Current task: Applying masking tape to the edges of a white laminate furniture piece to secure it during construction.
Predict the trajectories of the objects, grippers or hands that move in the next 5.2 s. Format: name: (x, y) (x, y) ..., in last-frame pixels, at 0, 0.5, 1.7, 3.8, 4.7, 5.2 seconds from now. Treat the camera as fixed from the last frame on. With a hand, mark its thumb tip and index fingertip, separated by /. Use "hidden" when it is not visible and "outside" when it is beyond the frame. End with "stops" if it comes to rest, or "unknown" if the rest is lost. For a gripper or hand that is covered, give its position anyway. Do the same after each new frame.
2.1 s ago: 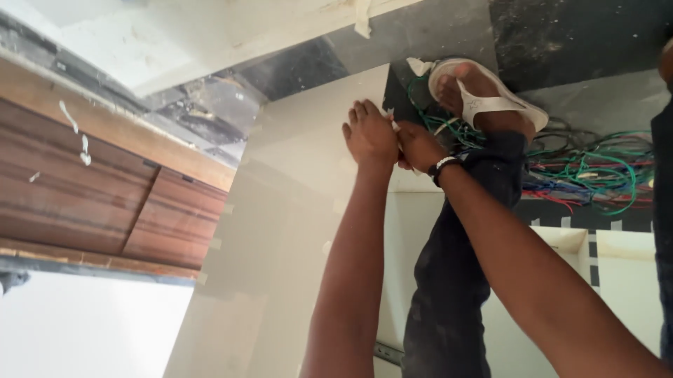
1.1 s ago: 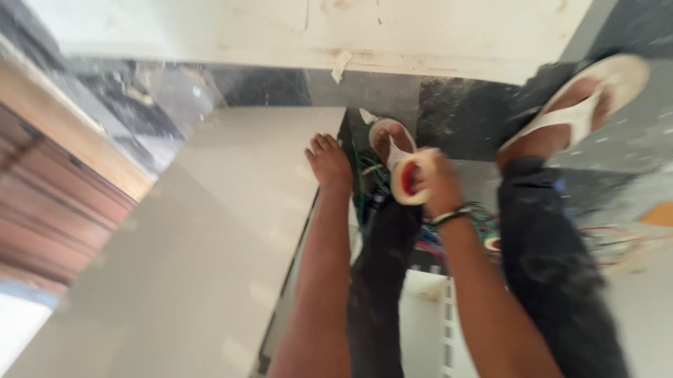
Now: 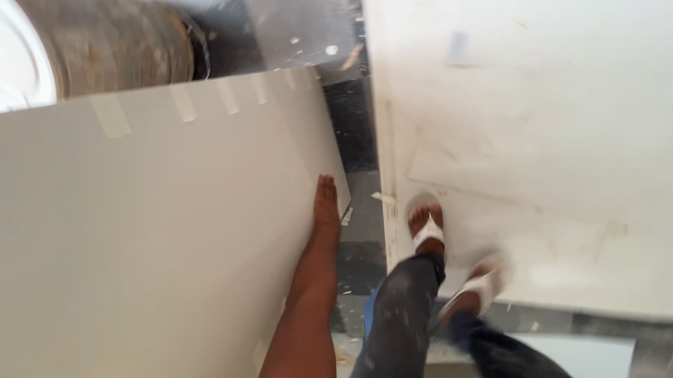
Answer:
masking tape roll with red core: (464, 228) outside (361, 166) (296, 70) (306, 81) (372, 100)
left hand: (337, 221)/(335, 185) (361, 196)/(349, 175) (341, 173)/(336, 184) (407, 211)/(393, 207) (316, 177)/(319, 148) (346, 124)/(344, 113)
right hand: (649, 251)/(645, 246) (489, 16)/(486, 10) (343, 157)/(336, 150) (272, 69)/(279, 70) (292, 64)/(289, 59) (368, 96)/(338, 99)

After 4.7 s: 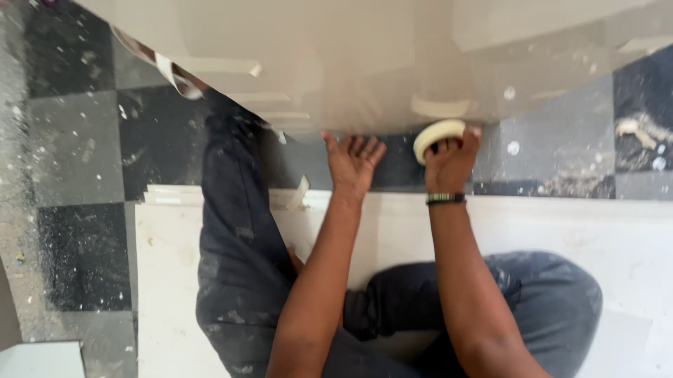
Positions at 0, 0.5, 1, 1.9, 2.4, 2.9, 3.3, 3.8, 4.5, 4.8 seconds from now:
masking tape roll with red core: (440, 141) (412, 221) (403, 254) (422, 217) (496, 187) (573, 148) (576, 133) (563, 134) (544, 131) (545, 125)
left hand: (323, 134)/(352, 135) (390, 188)/(398, 183) (390, 239)/(389, 236) (334, 197)/(330, 199) (337, 181)/(332, 184) (340, 155)/(335, 157) (328, 145)/(325, 147) (312, 146)/(309, 148) (303, 143)/(302, 148) (301, 142)/(300, 145)
right hand: (468, 132)/(467, 124) (420, 220)/(418, 180) (410, 276)/(405, 234) (417, 231)/(404, 194) (496, 215)/(477, 174) (539, 163)/(541, 138) (524, 131)/(536, 131) (521, 144)/(526, 132) (497, 122)/(509, 128) (493, 121)/(505, 124)

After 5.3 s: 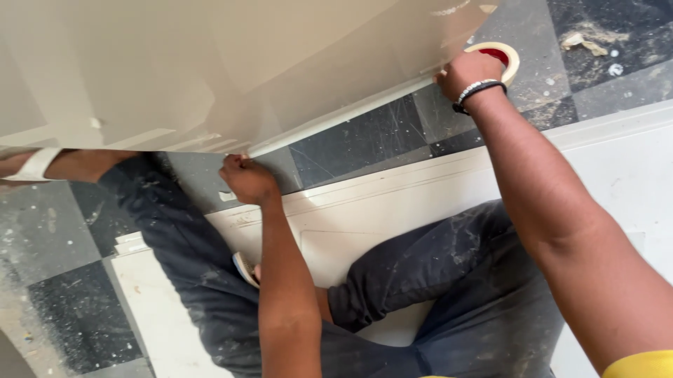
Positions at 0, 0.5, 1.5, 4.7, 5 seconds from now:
masking tape roll with red core: (491, 65) (486, 68) (459, 89) (580, 228) (580, 228)
long thin wooden stick: hidden hidden outside hidden (438, 119)
left hand: (246, 157)/(239, 159) (450, 118)/(437, 89) (457, 111)/(429, 88) (448, 172)/(435, 121) (329, 162)/(317, 144)
right hand: (437, 76)/(458, 73) (436, 73)/(451, 70) (437, 71)/(434, 76) unknown

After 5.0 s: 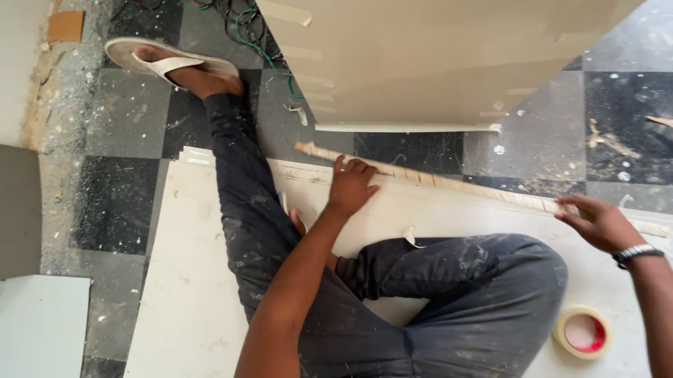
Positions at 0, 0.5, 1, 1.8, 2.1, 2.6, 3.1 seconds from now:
long thin wooden stick: (478, 190) (435, 150) (429, 142) (426, 138) (441, 176) (442, 223) (442, 223)
left hand: (379, 187)/(375, 169) (354, 149)/(348, 135) (352, 133)/(345, 132) (345, 132)/(343, 133) (353, 163)/(347, 162) (388, 129)/(389, 125) (397, 120)/(396, 119)
right hand: (560, 216)/(564, 204) (508, 156)/(509, 150) (507, 143)/(507, 138) (492, 138)/(500, 129) (512, 178)/(510, 173) (464, 145)/(463, 137) (426, 129)/(427, 118)

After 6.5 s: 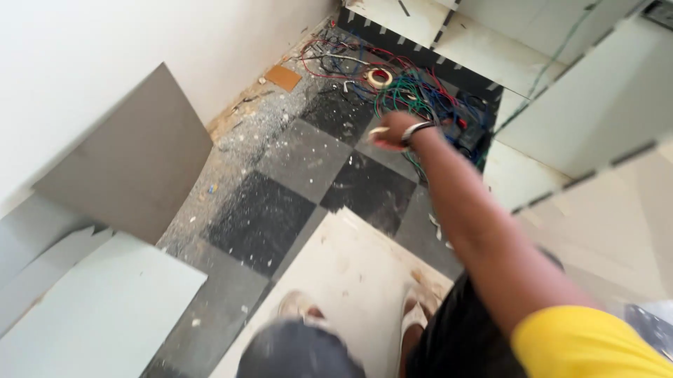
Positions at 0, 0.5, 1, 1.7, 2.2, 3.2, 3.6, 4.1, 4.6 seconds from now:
masking tape roll with red core: (379, 134) (381, 266) outside hidden hidden hidden hidden outside outside
right hand: (373, 136)/(381, 141) (376, 282)/(371, 267) outside unknown

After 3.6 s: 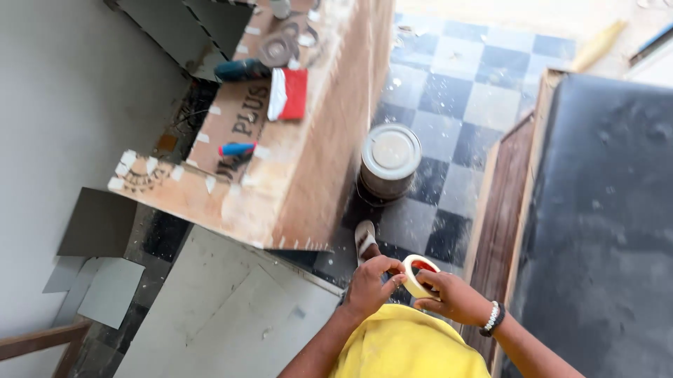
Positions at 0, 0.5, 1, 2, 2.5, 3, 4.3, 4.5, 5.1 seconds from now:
masking tape roll with red core: (422, 277) (429, 161) (427, 174) (297, 203) (260, 217) hidden (346, 152) (290, 186) (229, 202)
left hand: (404, 277)/(400, 269) (414, 161)/(406, 161) (423, 183)/(416, 189) (258, 245)/(262, 247) (267, 243)/(275, 249) (256, 234)/(264, 249) (260, 221)/(243, 244) (287, 187)/(268, 187) (230, 233)/(240, 234)
right hand: (416, 306)/(417, 282) (428, 189)/(428, 175) (441, 180)/(430, 178) (287, 219)/(285, 213) (248, 228)/(259, 226) (263, 231)/(268, 225) (353, 165)/(321, 139) (312, 197)/(256, 182) (219, 218)/(232, 213)

